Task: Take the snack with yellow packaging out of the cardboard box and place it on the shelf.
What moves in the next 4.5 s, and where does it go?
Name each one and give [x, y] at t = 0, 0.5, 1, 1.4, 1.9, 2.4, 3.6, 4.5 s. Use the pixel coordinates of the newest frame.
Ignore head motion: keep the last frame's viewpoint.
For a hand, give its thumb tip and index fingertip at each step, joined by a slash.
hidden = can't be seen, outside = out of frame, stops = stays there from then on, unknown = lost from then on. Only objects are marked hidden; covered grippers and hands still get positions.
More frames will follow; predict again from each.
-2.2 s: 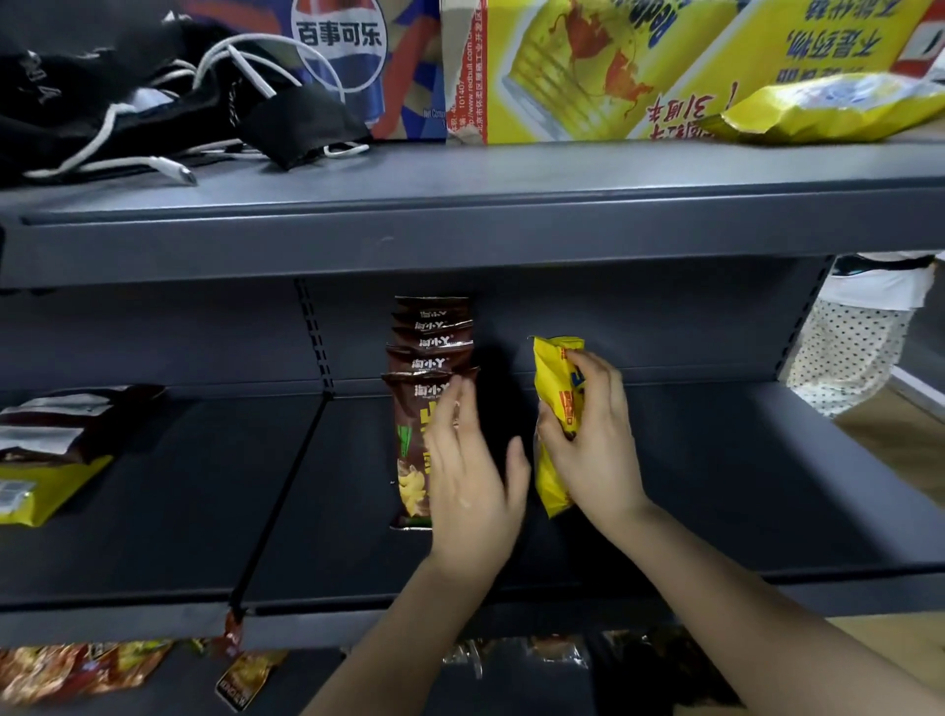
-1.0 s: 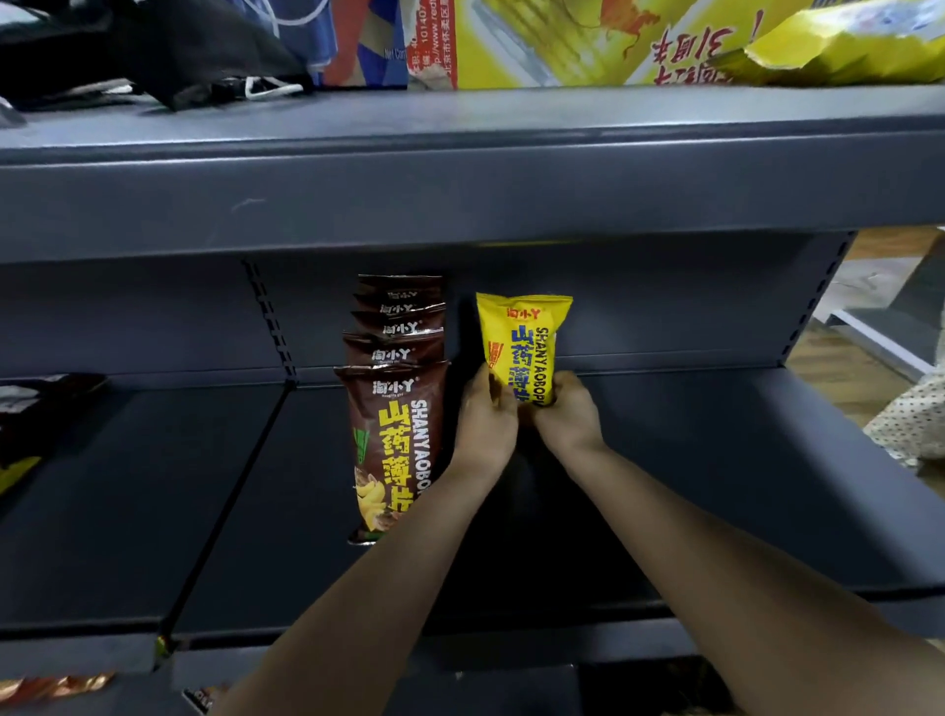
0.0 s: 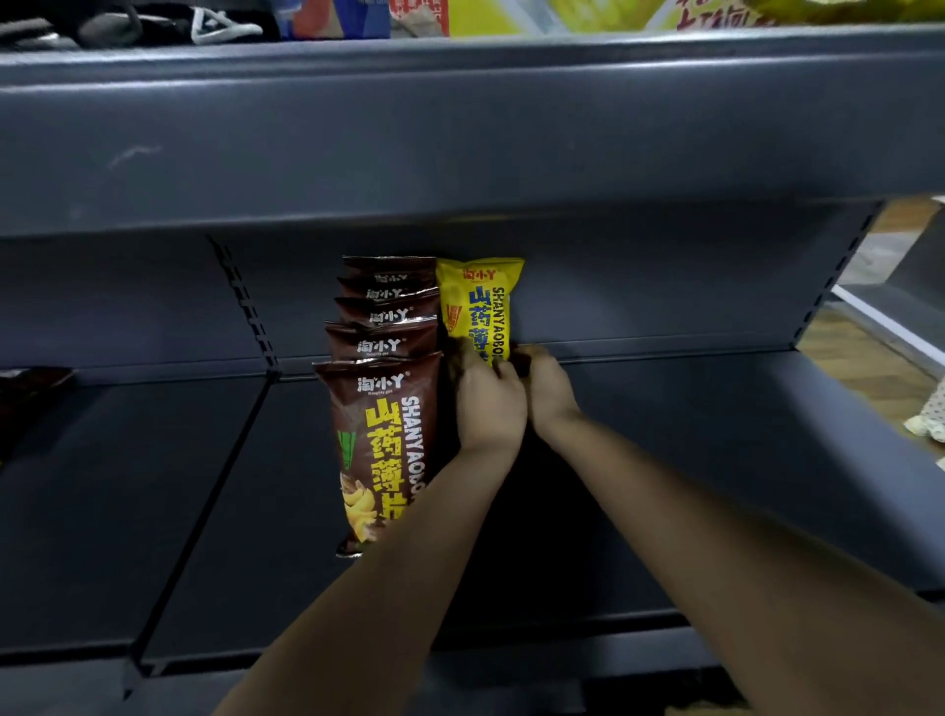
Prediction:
yellow yam chip bag: [480, 314] [476, 294] stops
left hand: [495, 363]/[470, 337] [577, 440]/[579, 410] [795, 589]/[829, 570] outside outside outside outside outside
right hand: [497, 365]/[498, 369] [626, 420]/[613, 400] [883, 545]/[852, 520] outside/[929, 709] outside outside outside outside

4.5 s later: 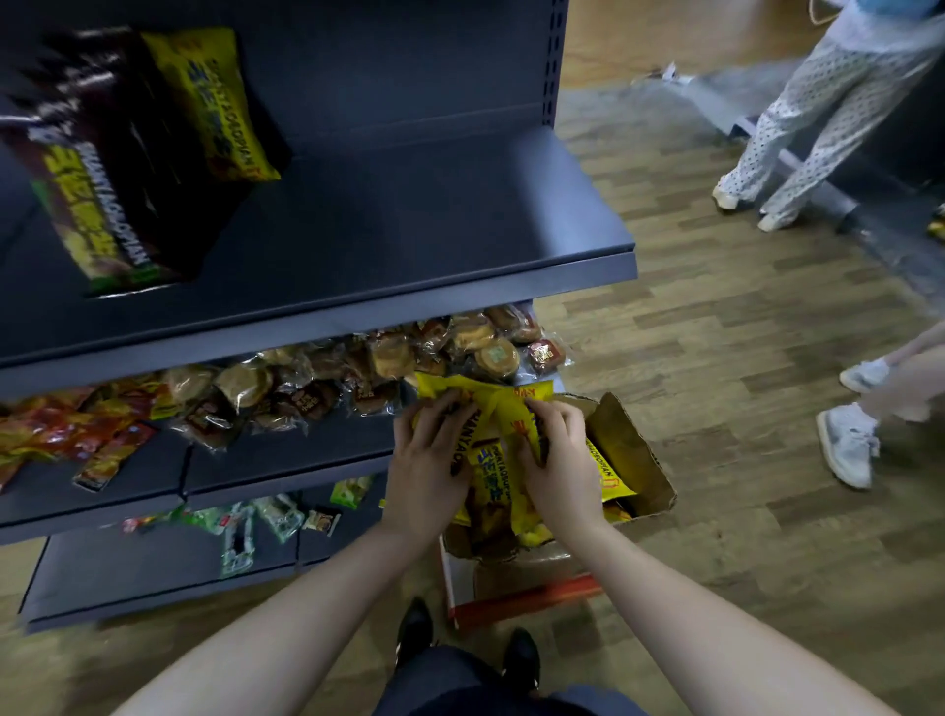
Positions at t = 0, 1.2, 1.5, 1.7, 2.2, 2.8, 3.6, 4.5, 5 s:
yellow yam chip bag: [455, 435] [229, 239] [218, 194] [223, 179] [213, 126] [213, 106] [190, 61] stops
yellow yam chip bag: [527, 458] [382, 220] [325, 194] [302, 164] [284, 131] [286, 137] [226, 123] [228, 133] [227, 137]
left hand: [458, 464]/[469, 405] [253, 268]/[211, 179] [236, 207]/[203, 131] [239, 183]/[204, 121] [224, 135]/[200, 77] [241, 113]/[206, 75] [162, 107]/[197, 109] [198, 95]/[196, 126] [230, 130]/[189, 138]
right hand: [514, 438]/[527, 403] [375, 202]/[389, 153] [312, 164]/[322, 120] [282, 130]/[296, 90] [265, 96]/[273, 60] [269, 110]/[278, 81] [179, 142]/[201, 72] [176, 156]/[198, 117] [174, 151]/[212, 145]

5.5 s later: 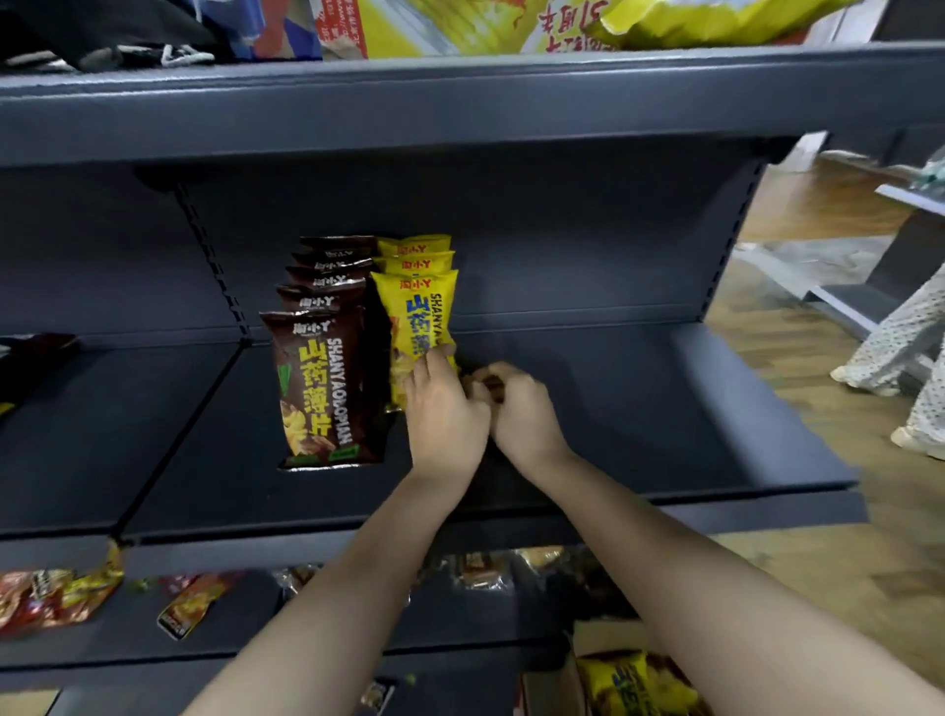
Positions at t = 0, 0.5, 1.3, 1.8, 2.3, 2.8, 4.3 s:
yellow yam chip bag: [617, 687] [617, 687] [617, 687] outside outside outside outside
left hand: [465, 391]/[449, 355] [596, 485]/[615, 467] [665, 678]/[666, 690] outside outside/[619, 686] outside/[643, 678] outside/[658, 691]
right hand: [473, 389]/[471, 383] [647, 457]/[631, 448] [738, 699]/[726, 700] outside outside outside [723, 706]/[727, 678]

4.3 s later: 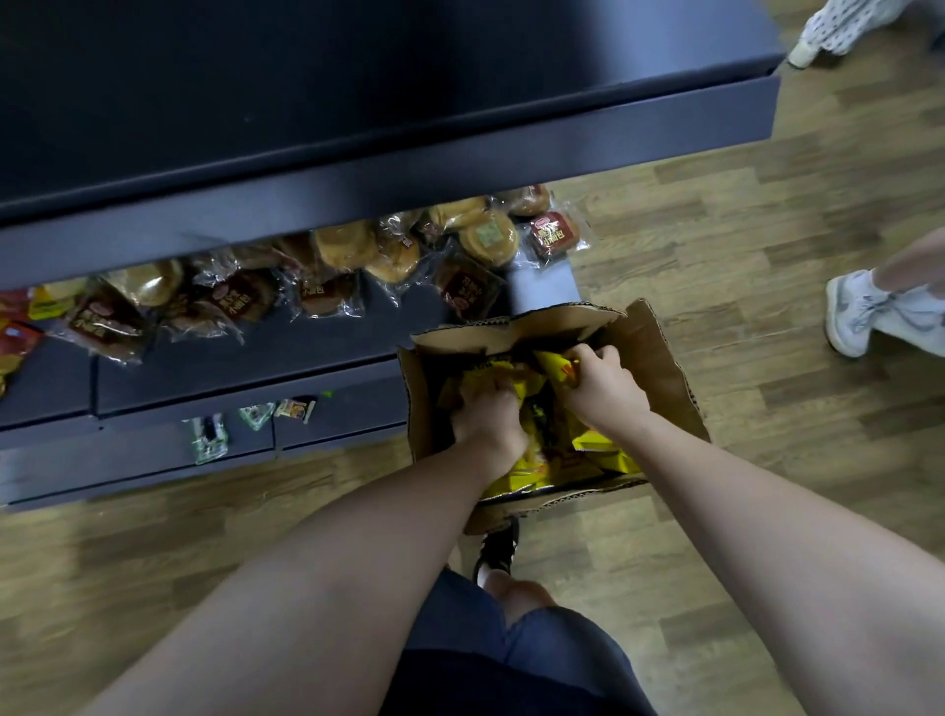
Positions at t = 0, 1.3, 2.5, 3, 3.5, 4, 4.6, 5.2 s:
yellow yam chip bag: [573, 402] [737, 321] outside outside outside outside outside outside
left hand: [515, 429]/[501, 381] [468, 391]/[465, 253] outside outside outside outside outside outside
right hand: [560, 384]/[572, 360] [704, 315]/[801, 138] outside outside outside outside outside outside

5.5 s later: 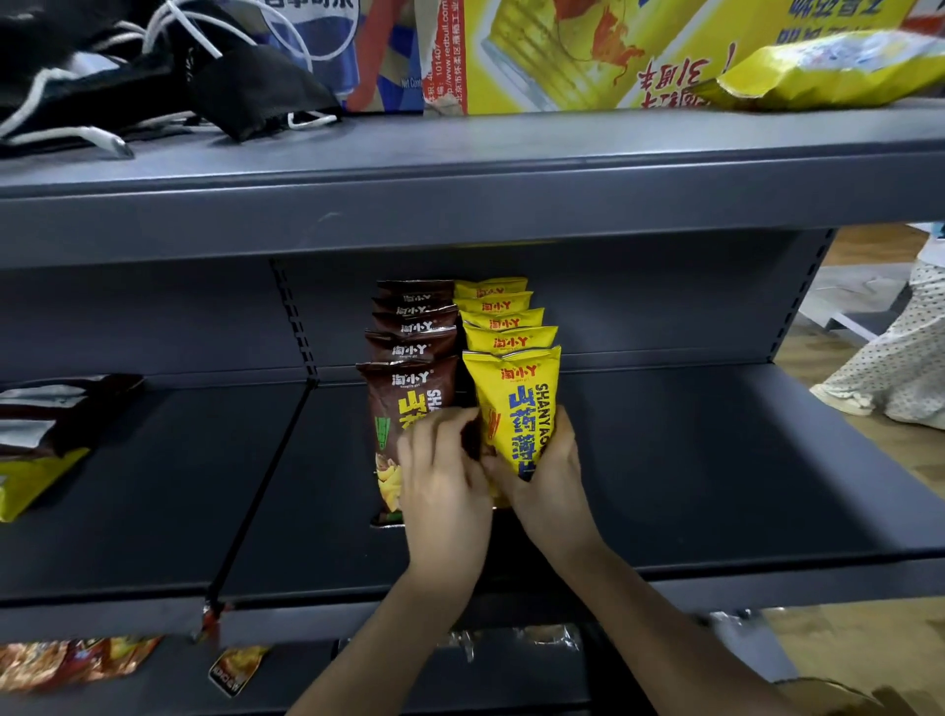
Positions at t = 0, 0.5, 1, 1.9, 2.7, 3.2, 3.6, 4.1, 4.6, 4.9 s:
left hand: [458, 454]/[471, 410] [449, 425]/[379, 390] [444, 430]/[380, 404] [752, 626]/[768, 586] outside outside unknown
right hand: [475, 460]/[541, 409] [483, 465]/[550, 402] [486, 463]/[543, 408] [824, 606]/[796, 597] outside outside outside outside outside outside

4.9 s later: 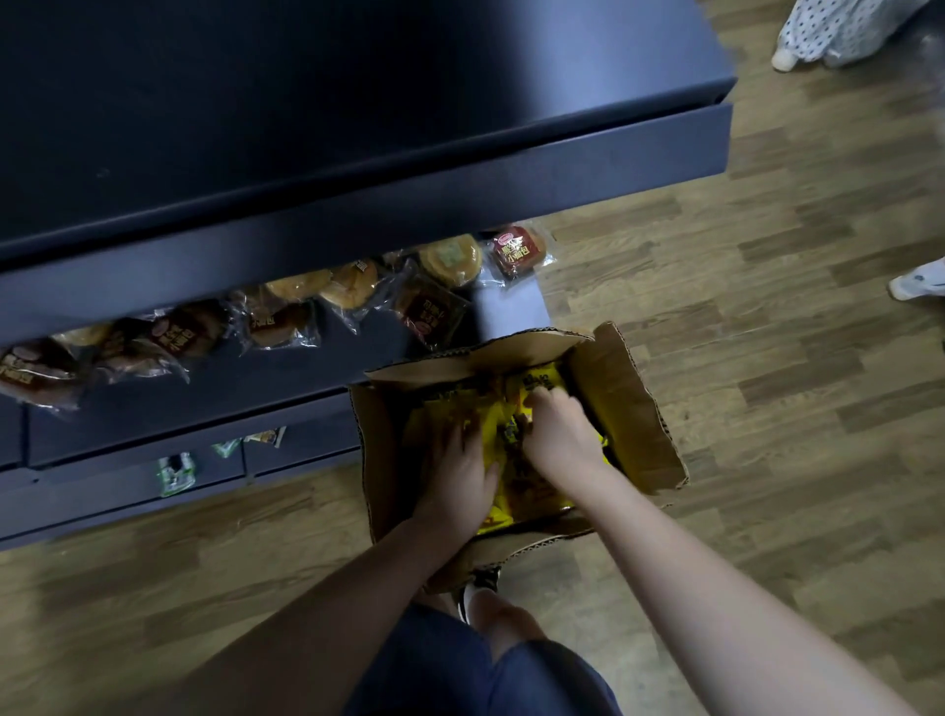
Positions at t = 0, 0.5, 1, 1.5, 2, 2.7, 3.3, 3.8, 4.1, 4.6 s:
yellow yam chip bag: [472, 450] [463, 446] [465, 449] [473, 459] [439, 500] outside outside outside outside outside
yellow yam chip bag: [546, 406] [550, 413] [549, 419] [549, 425] [554, 411] [415, 237] outside outside outside outside
left hand: [492, 457]/[476, 409] [500, 460]/[483, 407] [478, 460]/[469, 413] [482, 450]/[478, 394] [454, 487]/[430, 414] unknown
right hand: [542, 425]/[536, 407] [515, 422]/[531, 384] [520, 415]/[532, 379] [533, 427]/[551, 388] [534, 454]/[564, 387] unknown

